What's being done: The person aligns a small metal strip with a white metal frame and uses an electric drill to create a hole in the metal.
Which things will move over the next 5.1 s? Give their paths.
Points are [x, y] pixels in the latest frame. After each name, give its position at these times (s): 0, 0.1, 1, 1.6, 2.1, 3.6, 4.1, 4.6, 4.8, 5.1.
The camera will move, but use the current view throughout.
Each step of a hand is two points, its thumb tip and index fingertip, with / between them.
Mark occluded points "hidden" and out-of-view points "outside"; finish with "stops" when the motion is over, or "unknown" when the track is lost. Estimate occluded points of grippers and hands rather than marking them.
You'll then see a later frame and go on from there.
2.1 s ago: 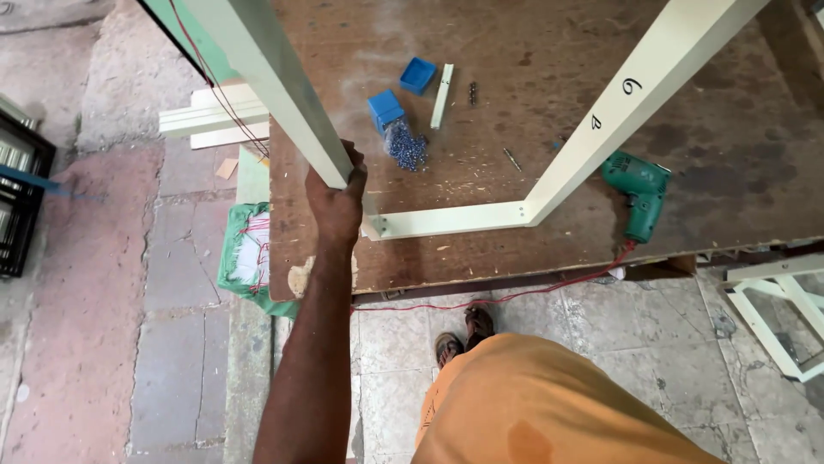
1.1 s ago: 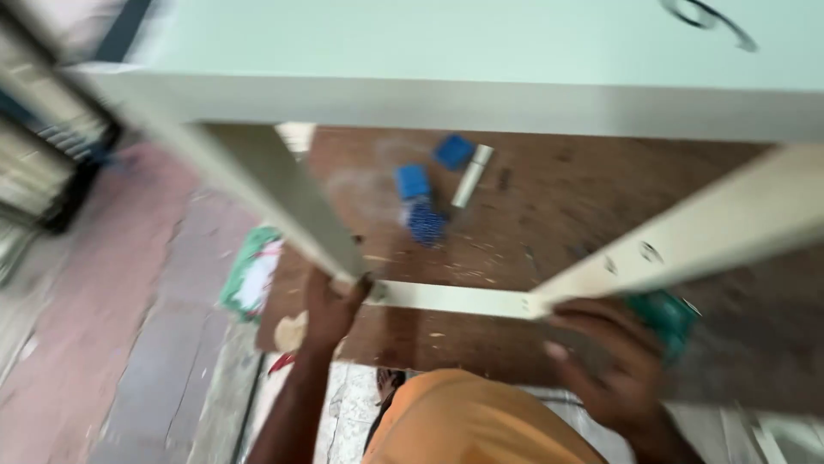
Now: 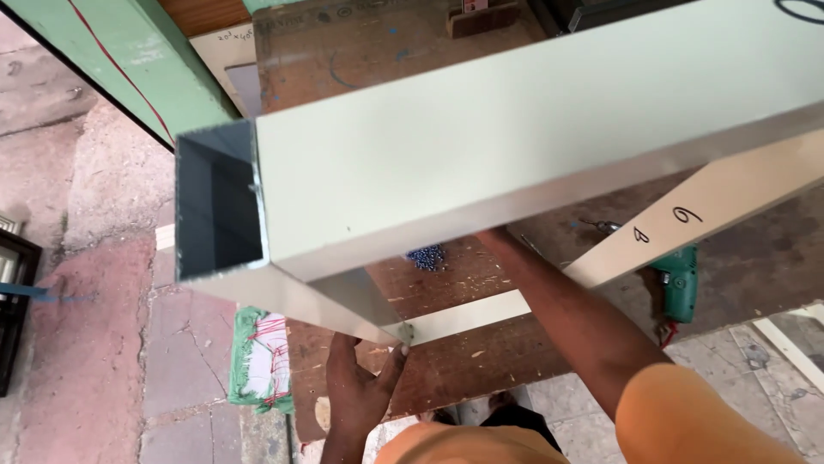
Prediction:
small white metal strip: hidden hidden [547, 381] outside outside outside outside outside outside outside
small white metal strip: hidden hidden [549, 372] outside outside outside outside outside outside outside
left hand: [404, 346]/[374, 319] [403, 345]/[372, 319] [467, 391]/[448, 362] [538, 444]/[527, 413] outside/[601, 459] outside/[603, 463] outside outside outside outside
right hand: [455, 204]/[457, 190] [464, 207]/[467, 196] [576, 389]/[562, 353] [618, 444]/[614, 414] [648, 463]/[665, 462] [666, 453]/[690, 440] [670, 448]/[693, 459] [676, 444]/[707, 461] [676, 446]/[707, 450] [673, 445]/[698, 450]

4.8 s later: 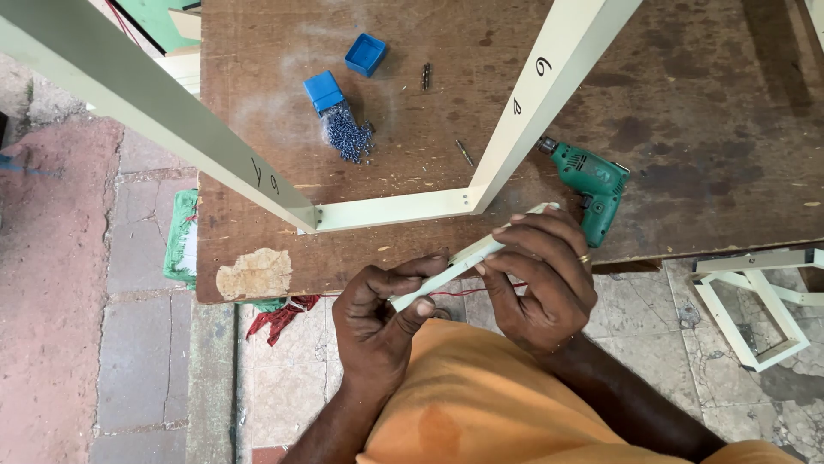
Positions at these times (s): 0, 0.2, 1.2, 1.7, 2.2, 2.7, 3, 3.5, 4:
small white metal strip: [469, 260] [468, 260] [467, 264] [479, 259] [478, 269] [449, 268] [442, 277] [444, 284] [444, 284]
small white metal strip: [470, 253] [469, 250] [469, 254] [477, 250] [474, 260] [447, 262] [442, 268] stops
left hand: [433, 302]/[416, 291] [443, 309]/[421, 300] [446, 311]/[425, 300] [446, 313]/[431, 314] [427, 306]/[416, 317] [431, 284]/[421, 262] [428, 279]/[415, 258] [430, 275]/[417, 259] [432, 280]/[422, 262]
right hand: [474, 261]/[494, 260] [472, 260]/[487, 260] [475, 266]/[479, 272] [471, 267]/[495, 262] [478, 267]/[487, 235] [472, 268]/[477, 248] [475, 267]/[470, 256] [472, 270]/[470, 265] [470, 274]/[462, 261]

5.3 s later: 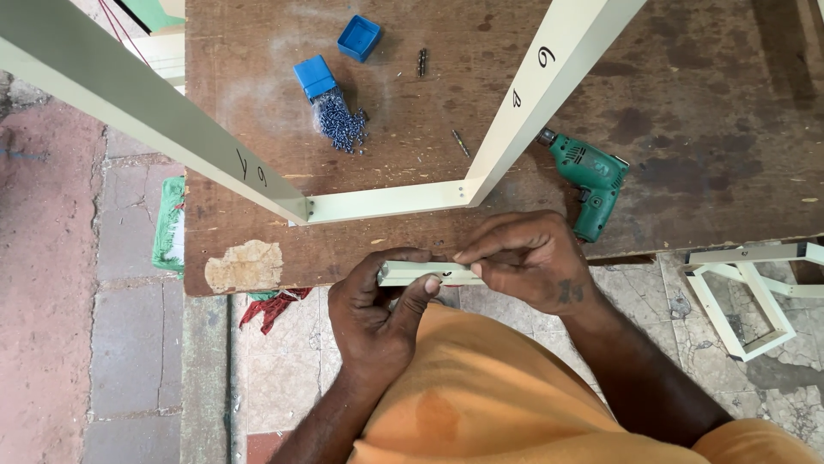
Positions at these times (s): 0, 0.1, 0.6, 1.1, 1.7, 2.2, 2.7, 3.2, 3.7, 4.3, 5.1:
small white metal strip: [444, 278] [444, 278] [445, 281] [436, 273] [396, 228] [425, 209] [415, 187] [416, 186] [436, 196] [406, 207] [395, 197]
small white metal strip: [444, 268] [444, 268] [445, 271] [435, 264] [404, 221] [435, 206] [427, 184] [425, 185] [445, 191] [426, 197] [433, 199]
left hand: [434, 279]/[424, 258] [433, 279]/[424, 259] [435, 281]/[427, 262] [436, 273]/[424, 250] [429, 248]/[428, 256] [432, 237]/[439, 246] [421, 222]/[429, 241] [418, 221]/[439, 236] [421, 223]/[444, 239] [394, 227]/[434, 238] [405, 233]/[417, 232]
right hand: [480, 272]/[463, 255] [482, 274]/[464, 257] [486, 280]/[464, 261] [470, 269]/[463, 250] [441, 274]/[450, 263] [439, 234]/[442, 213] [426, 193]/[423, 163] [429, 211]/[428, 170] [453, 206]/[447, 166] [441, 195]/[429, 183] [438, 217]/[428, 184]

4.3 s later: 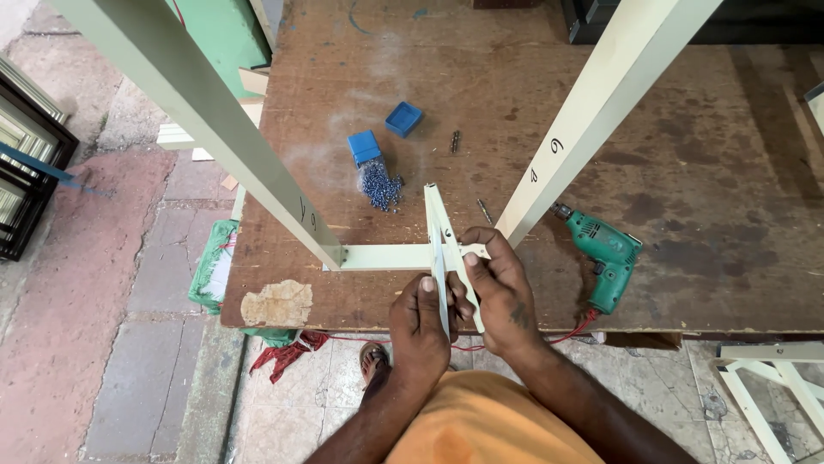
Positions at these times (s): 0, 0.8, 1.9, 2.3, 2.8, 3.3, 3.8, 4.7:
small white metal strip: [438, 260] [430, 251] [412, 266] [388, 258] [340, 264] [229, 324] [340, 291] [342, 288]
small white metal strip: [455, 255] [462, 257] [437, 263] [441, 276] [478, 269] [474, 275] [421, 267] [467, 265]
left hand: [426, 276]/[459, 291] [435, 282]/[444, 283] [439, 278]/[432, 278] [428, 280]/[429, 276] [399, 283]/[400, 278] [285, 324]/[278, 314] [344, 332]/[363, 320] [365, 316]/[391, 304]
right hand: [468, 254]/[458, 244] [465, 271]/[458, 244] [461, 293]/[446, 247] [449, 301]/[440, 256] [489, 285]/[472, 248] [487, 286]/[470, 253] [407, 317]/[401, 290] [439, 313]/[440, 294]

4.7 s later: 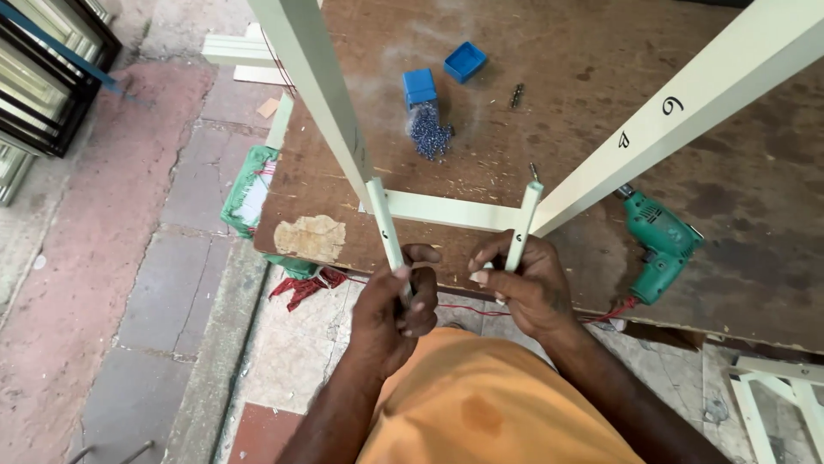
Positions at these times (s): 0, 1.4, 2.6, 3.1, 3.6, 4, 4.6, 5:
small white metal strip: [388, 235] [431, 235] [413, 227] [404, 231] [418, 242] [433, 253] [411, 242] [412, 241]
small white metal strip: [521, 232] [469, 233] [481, 240] [483, 235] [481, 239] [487, 237] [484, 240] [473, 255]
left hand: [409, 268]/[436, 260] [425, 273]/[442, 270] [408, 261]/[425, 257] [436, 263]/[441, 260] [440, 270]/[434, 270] [445, 278]/[447, 264] [439, 276]/[443, 276] [435, 277]/[438, 281]
right hand: [482, 277]/[487, 258] [446, 267]/[442, 252] [476, 252]/[471, 252] [456, 269]/[455, 265] [455, 272]/[456, 272] [455, 271]/[455, 269] [448, 276]/[462, 269] [444, 285]/[453, 276]

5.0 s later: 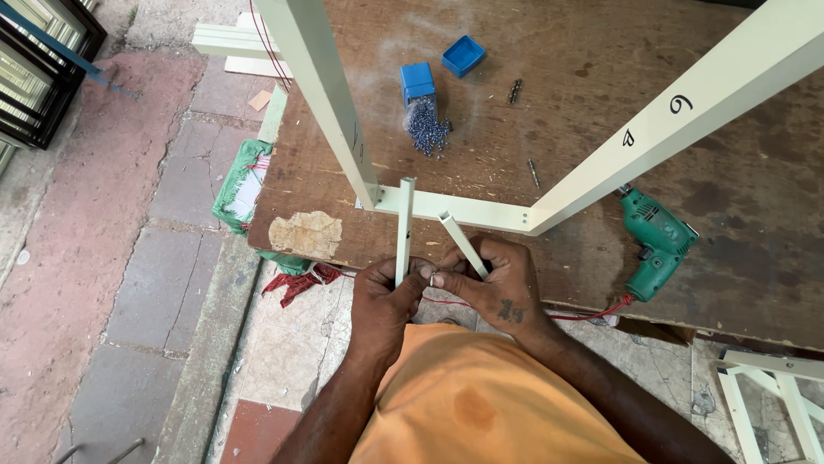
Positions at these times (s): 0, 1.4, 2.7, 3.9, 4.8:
small white metal strip: [404, 235] [369, 248] [418, 185] hidden [417, 206]
small white metal strip: [466, 247] [433, 170] [442, 161] [432, 165] [450, 160]
left hand: [428, 271]/[431, 274] [364, 274]/[377, 270] [343, 263]/[338, 250] [345, 256]/[342, 247] [415, 230]/[422, 211]
right hand: [437, 278]/[446, 269] [447, 185]/[441, 150] [448, 182]/[450, 177] [437, 190]/[442, 181] [449, 209]/[442, 202]

